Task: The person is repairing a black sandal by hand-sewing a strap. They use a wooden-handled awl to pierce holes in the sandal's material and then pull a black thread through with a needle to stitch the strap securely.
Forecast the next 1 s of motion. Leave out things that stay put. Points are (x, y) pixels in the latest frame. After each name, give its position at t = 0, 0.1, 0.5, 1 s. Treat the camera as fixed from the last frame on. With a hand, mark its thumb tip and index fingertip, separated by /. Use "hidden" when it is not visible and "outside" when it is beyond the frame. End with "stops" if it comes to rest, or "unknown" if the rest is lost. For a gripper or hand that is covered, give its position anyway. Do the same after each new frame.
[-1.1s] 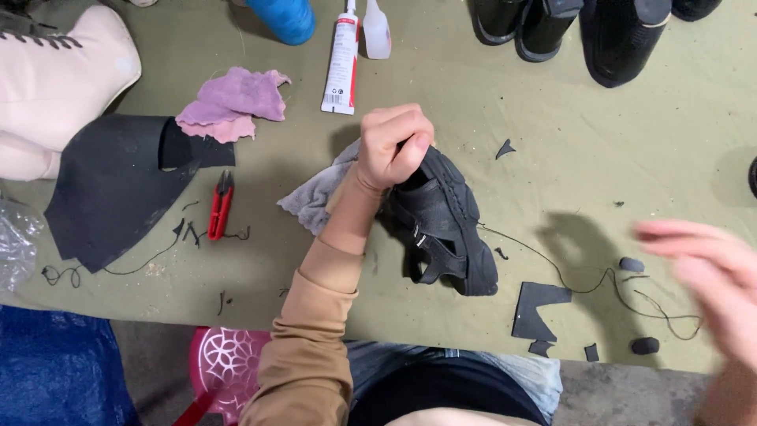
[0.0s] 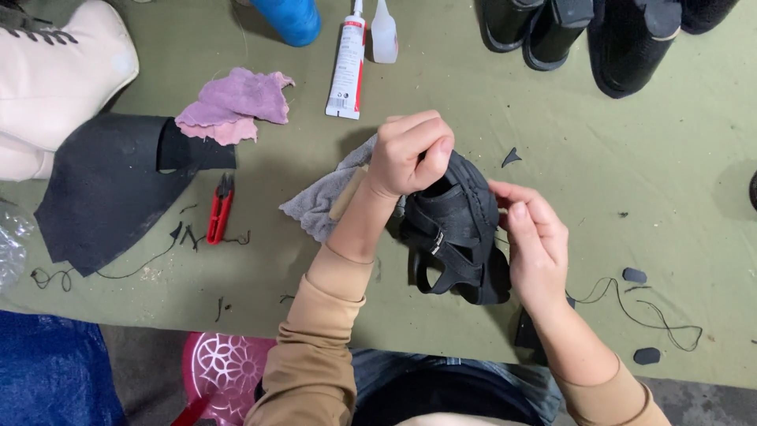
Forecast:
left hand: (447, 136)/(446, 155) (448, 135)/(446, 154) (443, 128)/(440, 150) (441, 121)/(440, 146)
right hand: (515, 207)/(490, 194) (508, 213)/(488, 193) (487, 229)/(494, 203) (483, 222)/(494, 201)

